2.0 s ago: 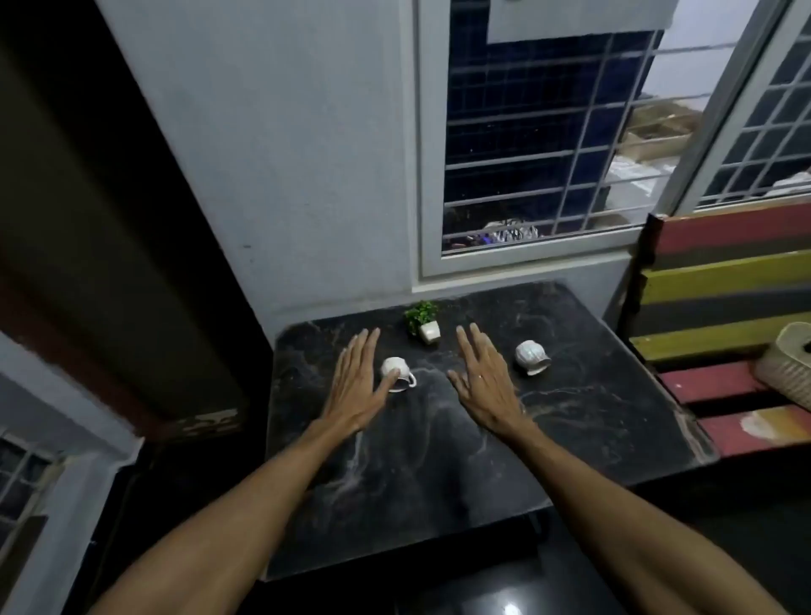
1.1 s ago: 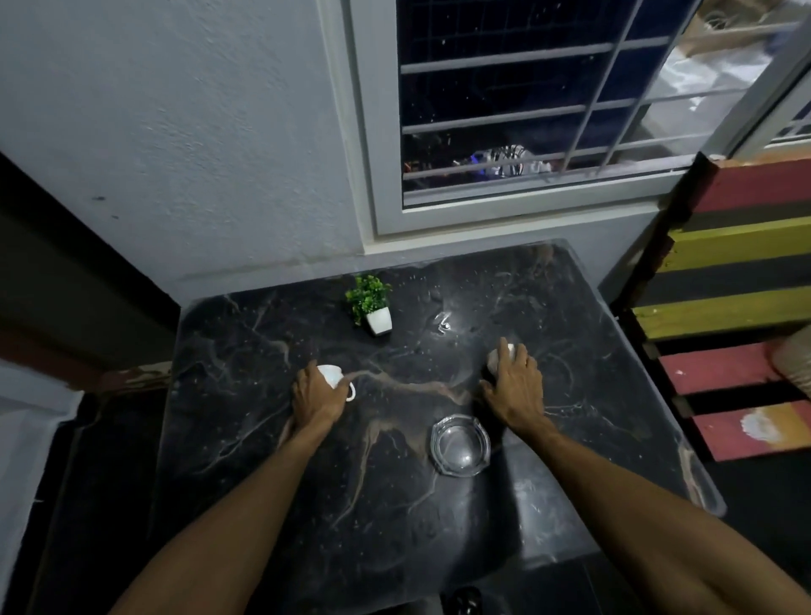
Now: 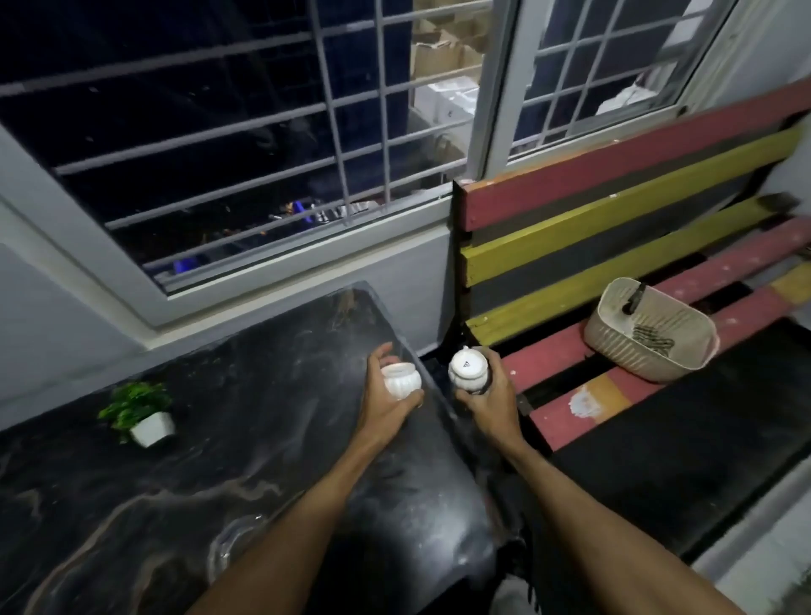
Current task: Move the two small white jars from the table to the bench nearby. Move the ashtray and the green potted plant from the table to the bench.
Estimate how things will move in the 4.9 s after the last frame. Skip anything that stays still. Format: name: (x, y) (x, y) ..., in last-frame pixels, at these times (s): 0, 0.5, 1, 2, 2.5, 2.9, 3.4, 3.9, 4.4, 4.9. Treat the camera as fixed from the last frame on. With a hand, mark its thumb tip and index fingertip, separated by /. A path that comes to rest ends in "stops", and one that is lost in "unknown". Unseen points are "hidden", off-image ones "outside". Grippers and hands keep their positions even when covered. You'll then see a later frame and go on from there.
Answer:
small white ceramic cup: (402, 379) (521, 337) (528, 352) (525, 358) stops
small white ceramic cup: (469, 369) (576, 344) (565, 347) stops
clear glass ashtray: (236, 543) (236, 543) (236, 543) (236, 543) (236, 543) (236, 543) (244, 551) (230, 500) (280, 480) (523, 438)
small green plant in white pot: (141, 415) (141, 415) (141, 415) (141, 415) (141, 415) (141, 415) (141, 415) (151, 402) (210, 416) (452, 415)
left hand: (420, 398)/(392, 350) (541, 348)/(521, 321) (541, 359)/(525, 337) (520, 365)/(496, 339) (325, 464)/(305, 437) (200, 547)/(176, 525) (154, 462)/(133, 459) (177, 410)/(127, 422) (218, 450)/(193, 431) (470, 449)/(443, 417)
right hand: (455, 391)/(468, 354) (564, 355)/(576, 332) (558, 355)/(567, 338) (551, 354)/(563, 335) (380, 456)/(382, 429) (278, 553)/(287, 507) (271, 545)/(264, 520) (252, 497)/(251, 479) (310, 484)/(306, 470) (552, 443)/(546, 428)

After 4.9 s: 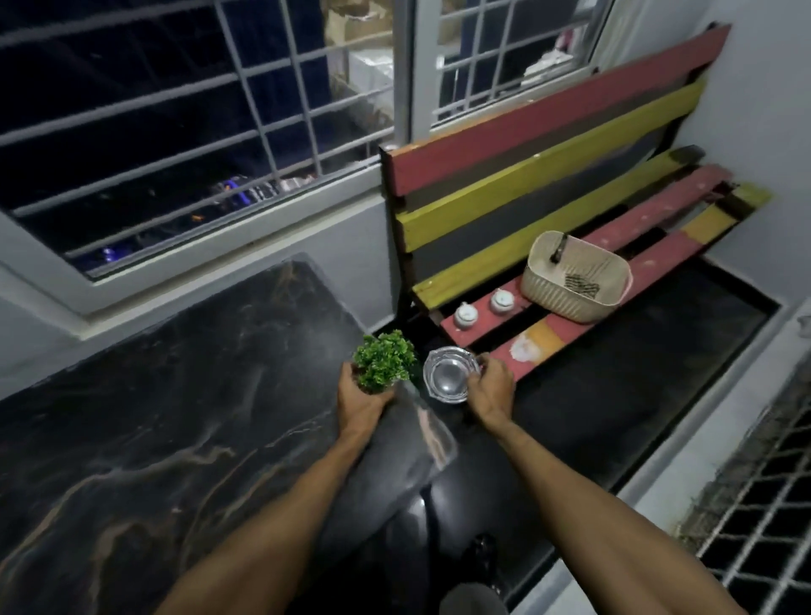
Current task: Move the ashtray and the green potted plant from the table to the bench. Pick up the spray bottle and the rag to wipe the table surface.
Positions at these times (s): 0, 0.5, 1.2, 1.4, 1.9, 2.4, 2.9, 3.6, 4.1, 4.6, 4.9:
clear glass ashtray: (451, 375) (556, 343) (541, 345) stops
small green plant in white pot: (384, 363) (487, 337) (510, 356) (504, 363) (511, 357) stops
white spray bottle with black nozzle: (554, 256) (554, 256) (554, 256) (554, 256) (554, 256) (554, 256) (565, 253) (446, 301) (235, 443) (241, 420) (219, 419)
checkered rag: (582, 285) (582, 285) (582, 285) (582, 285) (582, 285) (582, 284) (582, 276) (483, 273) (309, 338) (319, 307) (276, 315)
left hand: (402, 390)/(375, 365) (502, 356)/(481, 339) (528, 364)/(502, 351) (516, 371)/(493, 359) (555, 323)/(505, 302) (571, 268)/(544, 249) (572, 249)/(564, 248) (434, 258)/(427, 269) (229, 368)/(231, 383) (248, 355)/(248, 376) (223, 355)/(224, 373)
right hand: (476, 377)/(472, 365) (576, 344)/(572, 341) (556, 344)/(555, 341) (553, 348)/(553, 343) (577, 309)/(580, 303) (582, 292)/(588, 278) (587, 276)/(581, 278) (500, 281)/(484, 265) (320, 345)/(304, 331) (328, 310)/(318, 297) (287, 331)/(277, 324)

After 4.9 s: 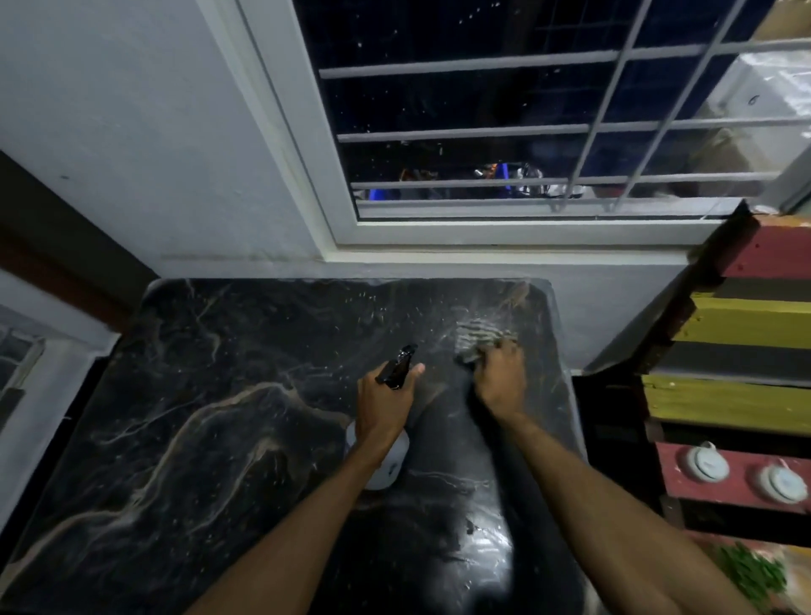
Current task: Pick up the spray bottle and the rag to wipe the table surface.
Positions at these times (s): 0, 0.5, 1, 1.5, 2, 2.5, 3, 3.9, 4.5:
white spray bottle with black nozzle: (383, 427) (294, 388) (255, 366) (376, 366) (433, 358) (365, 357) (260, 357) (104, 368) (77, 397)
checkered rag: (482, 339) (354, 333) (381, 295) (464, 320) (528, 278) (453, 280) (344, 283) (156, 299) (156, 323)
left hand: (420, 366)/(410, 382) (320, 332)/(310, 347) (281, 313)/(280, 323) (418, 319)/(404, 336) (481, 306)/(463, 325) (402, 300)/(385, 321) (290, 298)/(279, 319) (100, 303)/(115, 320) (90, 338)/(77, 352)
right hand: (485, 365)/(478, 349) (374, 358)/(354, 333) (383, 333)/(382, 306) (489, 353)/(475, 328) (526, 308)/(521, 285) (465, 308)/(456, 285) (355, 312)/(342, 288) (174, 316)/(160, 301) (184, 339)/(161, 320)

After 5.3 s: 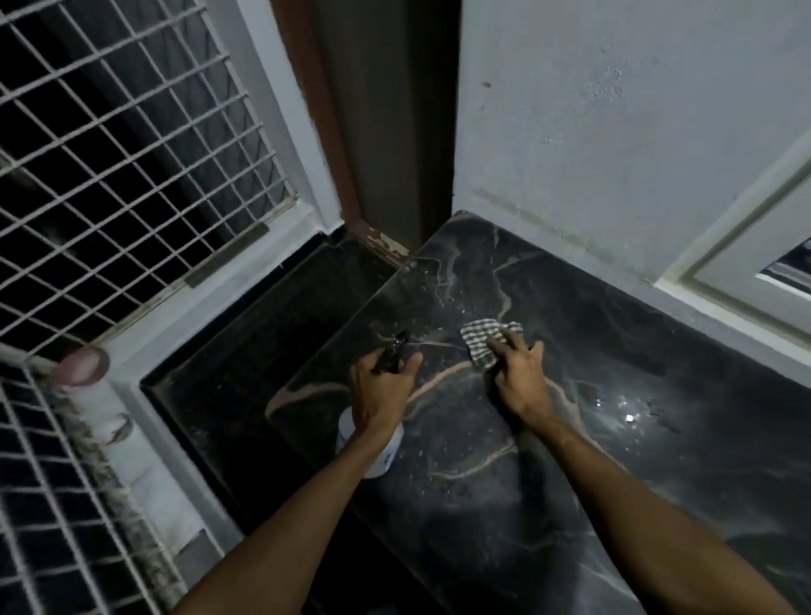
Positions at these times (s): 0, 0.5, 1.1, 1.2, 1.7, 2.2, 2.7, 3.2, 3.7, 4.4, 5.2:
white spray bottle with black nozzle: (375, 416) (295, 410) (253, 479) (264, 510) (325, 607) (281, 613) outside outside outside outside (465, 608)
checkered rag: (489, 340) (376, 314) (301, 386) (323, 413) (423, 413) (328, 470) (528, 498) (560, 583) (471, 568) outside (637, 549)
left hand: (421, 354)/(411, 366) (333, 344)/(325, 372) (282, 405)/(282, 419) (295, 430)/(295, 450) (355, 505)/(350, 535) (317, 510)/(312, 531) (407, 550)/(392, 557) outside (434, 594)/(423, 593) outside (556, 560)/(514, 582)
right hand: (508, 373)/(489, 342) (395, 344)/(378, 319) (326, 418)/(301, 405) (349, 435)/(315, 425) (448, 452)/(426, 419) (370, 494)/(331, 470) (538, 570)/(526, 508) outside/(555, 584) outside/(472, 570) outside (615, 605)/(620, 544)

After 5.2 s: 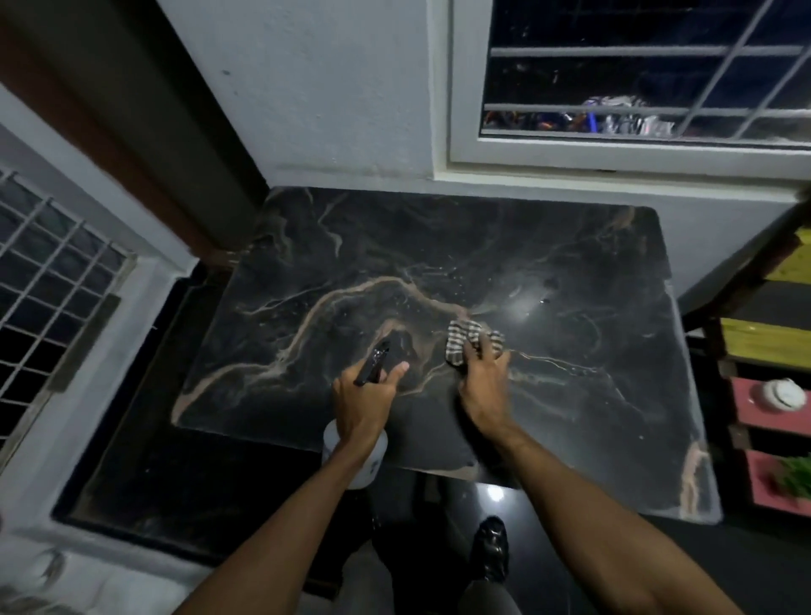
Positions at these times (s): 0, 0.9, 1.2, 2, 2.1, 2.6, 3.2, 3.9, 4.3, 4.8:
white spray bottle with black nozzle: (359, 426) (171, 374) (158, 374) (346, 332) (355, 323) (362, 306) (252, 275) (201, 243) (216, 248) (274, 267)
checkered rag: (471, 341) (263, 286) (245, 326) (473, 269) (406, 267) (485, 239) (339, 230) (296, 184) (327, 184) (376, 217)
left hand: (404, 363)/(385, 392) (204, 312)/(197, 338) (190, 312)/(183, 337) (387, 287)/(375, 302) (391, 279)/(385, 291) (387, 260)/(383, 269) (281, 225)/(278, 240) (224, 195)/(226, 216) (248, 206)/(239, 222) (305, 220)/(293, 241)
right hand: (472, 382)/(463, 346) (276, 309)/(266, 290) (260, 342)/(244, 326) (465, 303)/(467, 275) (415, 299)/(398, 272) (481, 271)/(480, 245) (351, 249)/(339, 232) (302, 204)/(298, 188) (333, 202)/(329, 186) (387, 237)/(380, 218)

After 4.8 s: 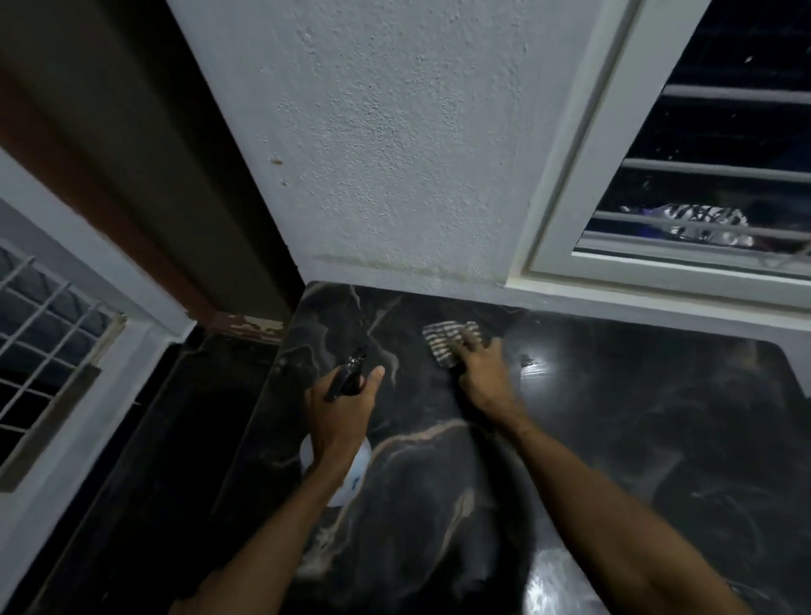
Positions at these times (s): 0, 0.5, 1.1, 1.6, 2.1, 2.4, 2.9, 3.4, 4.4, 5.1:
white spray bottle with black nozzle: (338, 441) (254, 540) outside (139, 614) (173, 508) (178, 516) (188, 589) outside outside outside
checkered rag: (450, 341) (406, 347) (251, 410) (259, 438) (280, 343) (282, 352) (300, 454) (373, 479) (468, 603) outside
left hand: (380, 369)/(365, 401) (289, 440)/(284, 470) (164, 506)/(154, 541) (189, 500)/(177, 540) (217, 422)/(202, 455) (217, 428)/(206, 457) (238, 485)/(222, 522) outside outside outside
right hand: (465, 370)/(453, 341) (400, 386)/(393, 355) (263, 443)/(252, 412) (293, 463)/(263, 435) (297, 376)/(282, 348) (295, 384)/(282, 360) (340, 487)/(306, 452) (391, 532)/(375, 483) outside/(459, 605) outside

